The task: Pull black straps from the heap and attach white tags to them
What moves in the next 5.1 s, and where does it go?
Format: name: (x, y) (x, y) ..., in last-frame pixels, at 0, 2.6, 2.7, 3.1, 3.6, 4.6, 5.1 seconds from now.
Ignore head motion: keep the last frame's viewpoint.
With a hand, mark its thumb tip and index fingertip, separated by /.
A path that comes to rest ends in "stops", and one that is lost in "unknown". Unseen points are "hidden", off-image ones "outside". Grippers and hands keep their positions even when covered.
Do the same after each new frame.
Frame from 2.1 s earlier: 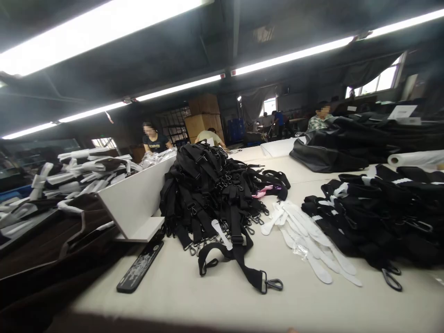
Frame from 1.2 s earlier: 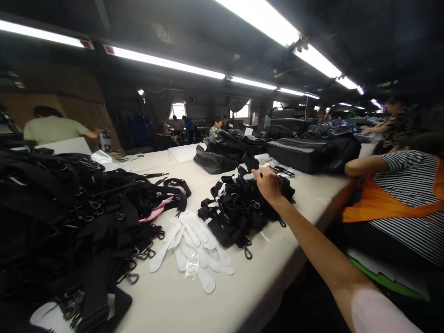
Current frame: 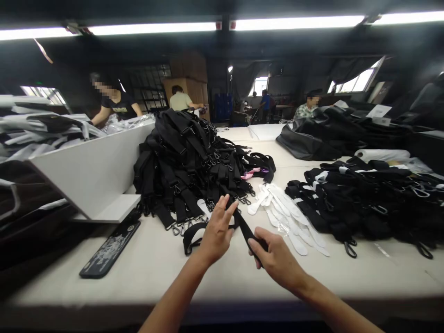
black strap with slider and hook: (243, 227) hidden hidden (208, 229) (204, 224) (205, 223) (226, 327)
bunch of black straps: (223, 173) (237, 175) (237, 175) (239, 174) (237, 199) (237, 203) (237, 203)
right hand: (248, 239)/(258, 250) (241, 157)/(242, 154) (243, 156)/(244, 154) (243, 159)/(242, 154) (227, 224)/(233, 220) unknown

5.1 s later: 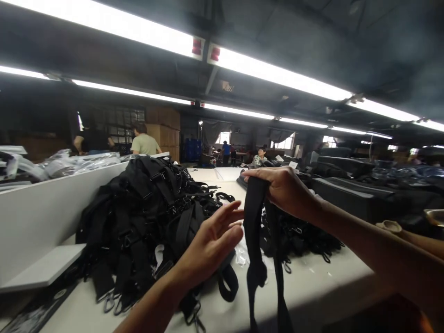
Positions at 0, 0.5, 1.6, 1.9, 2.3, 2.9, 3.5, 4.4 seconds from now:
black strap with metal hooks: (257, 208) (237, 238) (255, 219) (242, 200) (238, 184) (245, 195) (255, 207) (249, 215)
left hand: (243, 227)/(242, 208) (230, 256)/(222, 264) (220, 221)/(220, 219) (218, 185)/(219, 182) (228, 174)/(231, 167) (224, 187)/(230, 179) (253, 175)/(255, 166) (268, 192)/(270, 186)
right hand: (257, 185)/(242, 176) (261, 220)/(258, 218) (277, 236)/(273, 218) (264, 227)/(266, 221) (258, 218)/(256, 207) (271, 217)/(269, 205) (260, 220)/(247, 215) (240, 238)/(238, 244)

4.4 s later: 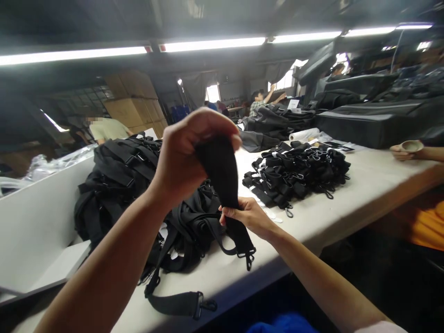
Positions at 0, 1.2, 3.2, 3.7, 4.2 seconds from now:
black strap with metal hooks: (225, 185) (242, 259) hidden (236, 257) (239, 262)
white tag: hidden hidden (242, 204) (221, 247) (233, 266)
left hand: (238, 149)/(239, 138) (228, 248)/(244, 232) unknown
right hand: (224, 211)/(225, 215) (241, 219)/(241, 230) (240, 207)/(242, 209) (240, 261)/(241, 270) (251, 278)/(242, 272)

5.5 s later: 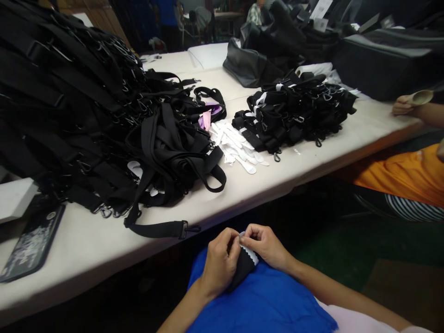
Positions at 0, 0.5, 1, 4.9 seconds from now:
black strap with metal hooks: (241, 264) (240, 261) (231, 255) hidden
white tag: (248, 249) (243, 247) (234, 236) hidden
left hand: (238, 237)/(240, 242) (234, 247)/(241, 247) (228, 225)/(229, 234) unknown
right hand: (239, 237)/(247, 242) (238, 237)/(245, 243) (237, 230)/(237, 234) unknown

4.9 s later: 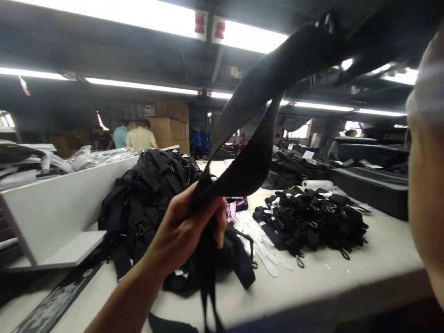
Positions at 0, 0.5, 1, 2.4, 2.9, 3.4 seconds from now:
black strap with metal hooks: (243, 139) (225, 241) (235, 296) (264, 182) (251, 210) (236, 223)
left hand: (225, 193)/(226, 198) (194, 221)/(190, 211) (210, 256)/(221, 232) (258, 130)/(278, 134) (246, 177)/(249, 175) (227, 189)/(234, 184)

